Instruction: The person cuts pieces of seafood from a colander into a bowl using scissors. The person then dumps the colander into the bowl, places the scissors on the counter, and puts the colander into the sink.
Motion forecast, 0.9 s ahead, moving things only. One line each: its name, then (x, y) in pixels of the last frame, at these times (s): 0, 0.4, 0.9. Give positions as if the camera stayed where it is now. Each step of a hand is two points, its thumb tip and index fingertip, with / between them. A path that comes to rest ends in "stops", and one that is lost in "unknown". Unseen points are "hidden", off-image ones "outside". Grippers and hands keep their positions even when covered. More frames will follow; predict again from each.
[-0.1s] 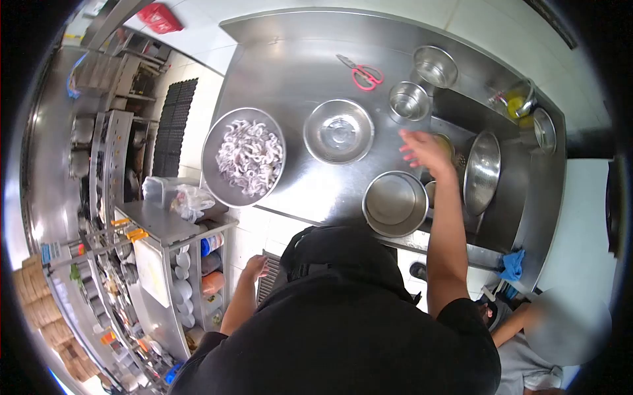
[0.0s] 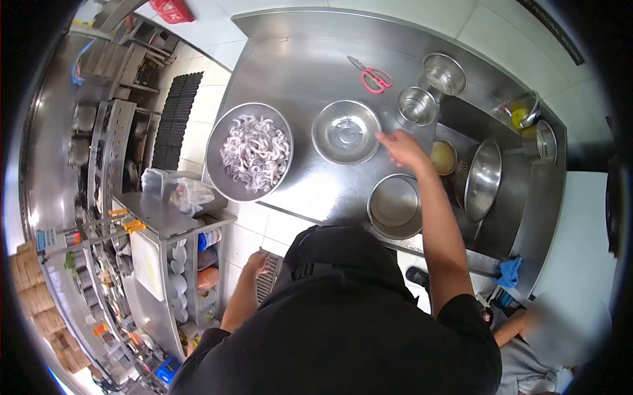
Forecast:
shallow stainless steel colander: (346, 131) (360, 120) (490, 182)
right hand: (379, 135)/(391, 143) (390, 131)/(390, 130) (494, 193)/(490, 192)

